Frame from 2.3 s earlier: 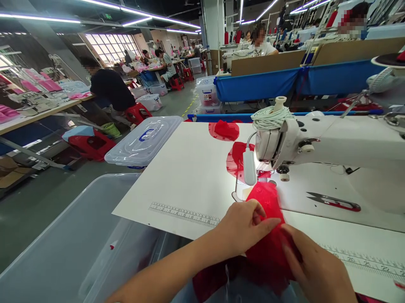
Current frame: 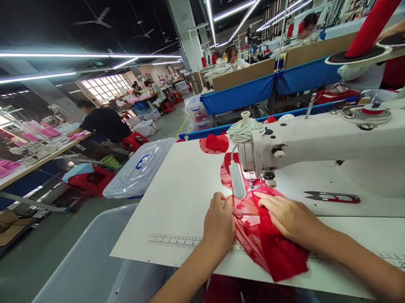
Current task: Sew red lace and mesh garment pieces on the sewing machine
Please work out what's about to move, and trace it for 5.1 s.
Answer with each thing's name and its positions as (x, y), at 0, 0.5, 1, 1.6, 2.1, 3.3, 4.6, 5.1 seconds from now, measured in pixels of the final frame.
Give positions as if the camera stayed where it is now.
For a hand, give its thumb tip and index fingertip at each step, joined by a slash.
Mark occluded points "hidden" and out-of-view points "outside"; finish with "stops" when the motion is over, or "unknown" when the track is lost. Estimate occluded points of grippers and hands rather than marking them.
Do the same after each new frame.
red lace and mesh garment piece: (269, 231) (271, 233) (269, 234) (274, 238) (273, 239) (273, 237) (273, 230) (272, 228)
left hand: (226, 214)/(235, 205) (246, 200)/(244, 203) (239, 190)/(245, 196) (266, 219)/(256, 196) (267, 216)/(258, 196) (256, 208)/(255, 193) (269, 231)/(257, 200) (266, 225)/(256, 196)
right hand: (275, 212)/(257, 207) (276, 212)/(259, 206) (276, 211)/(258, 206) (273, 209)/(259, 203) (270, 208)/(260, 202) (269, 205)/(258, 201) (279, 206)/(265, 208) (278, 202)/(262, 199)

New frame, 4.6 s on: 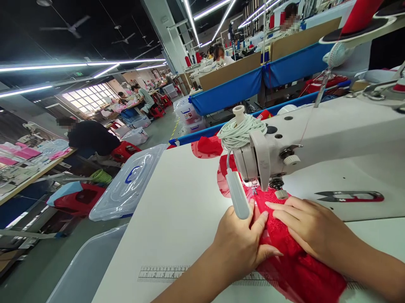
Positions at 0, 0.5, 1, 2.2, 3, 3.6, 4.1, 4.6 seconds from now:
red lace and mesh garment piece: (291, 252) (288, 249) (289, 245) (289, 247) (285, 237) (274, 226) (277, 204) (277, 209)
left hand: (287, 258)/(264, 212) (282, 248)/(263, 206) (285, 255)/(264, 217) (296, 268)/(267, 217) (262, 249)/(256, 254) (244, 231)/(255, 231) (252, 209)/(249, 210) (255, 209)/(241, 208)
right hand: (292, 218)/(276, 221) (290, 212)/(271, 210) (285, 215)/(267, 211) (291, 218)/(281, 227) (314, 255)/(281, 240) (291, 228)/(284, 236) (288, 209)/(277, 202) (291, 212)/(287, 212)

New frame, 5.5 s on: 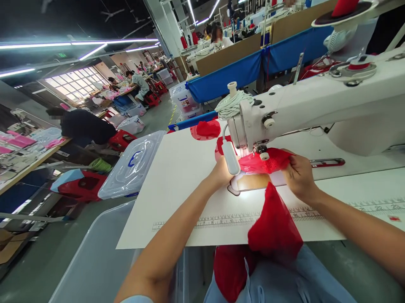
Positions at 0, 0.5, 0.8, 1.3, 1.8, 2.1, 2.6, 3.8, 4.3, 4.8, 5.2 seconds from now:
red lace and mesh garment piece: (263, 162) (264, 168) (263, 187) (262, 189) (263, 188) (263, 188) (262, 188) (262, 188) (262, 186) stops
red lace and mesh garment piece: (275, 226) (277, 227) (278, 235) (272, 217) stops
right hand: (273, 157)/(276, 168) (275, 164)/(272, 172) (279, 176)/(265, 185) (268, 176)/(269, 186) (269, 177)/(268, 186) (270, 175)/(268, 184) (275, 172)/(267, 180) (276, 177)/(256, 178) unknown

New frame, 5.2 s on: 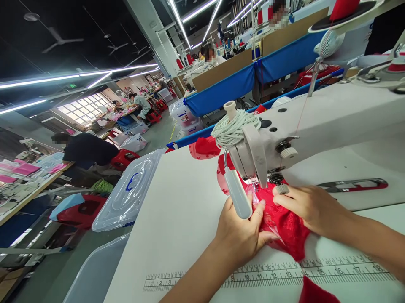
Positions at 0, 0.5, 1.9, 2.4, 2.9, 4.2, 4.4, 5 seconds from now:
left hand: (281, 237)/(262, 202) (274, 229)/(264, 214) (289, 250)/(266, 210) (290, 250)/(266, 214) (291, 249)/(268, 211) (289, 260)/(269, 215) (289, 261)/(269, 215) (285, 256)/(267, 213)
right hand: (301, 201)/(289, 211) (287, 201)/(285, 214) (315, 206)/(302, 215) unknown

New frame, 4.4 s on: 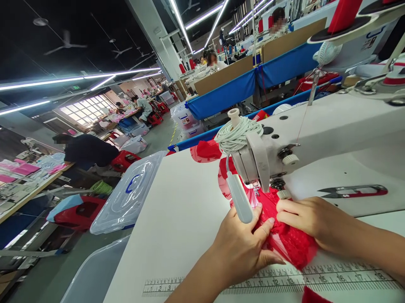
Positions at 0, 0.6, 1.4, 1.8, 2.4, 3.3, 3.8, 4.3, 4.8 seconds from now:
red lace and mesh garment piece: (283, 229) (283, 228) (282, 223) (280, 223) (279, 221) (272, 203) (274, 202) stops
red lace and mesh garment piece: (315, 296) (315, 296) (315, 296) (312, 291) (316, 294) (300, 295) (300, 301) outside (295, 301)
left hand: (291, 267)/(271, 220) (287, 262)/(268, 217) (283, 249)/(265, 210) (283, 247)/(263, 206) (279, 241)/(262, 207) (262, 217)/(266, 205) unknown

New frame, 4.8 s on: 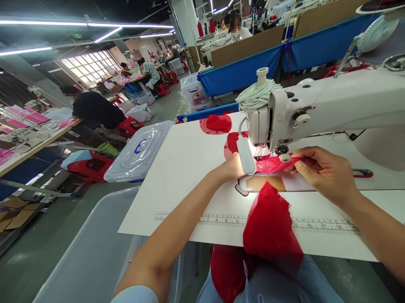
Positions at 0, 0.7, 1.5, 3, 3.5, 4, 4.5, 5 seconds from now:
red lace and mesh garment piece: (272, 164) (270, 179) (269, 179) (268, 177) (267, 177) (267, 175) (267, 165) (267, 167)
red lace and mesh garment piece: (271, 226) (274, 233) (282, 227) (282, 225) (281, 225) (280, 224) (273, 219) (268, 224)
left hand: (265, 175)/(248, 172) (255, 179)/(255, 182) (276, 205)/(263, 179) (279, 211)/(261, 179) (275, 208)/(260, 178) (266, 192)/(258, 177) (248, 173)/(260, 175) (256, 175)/(260, 180)

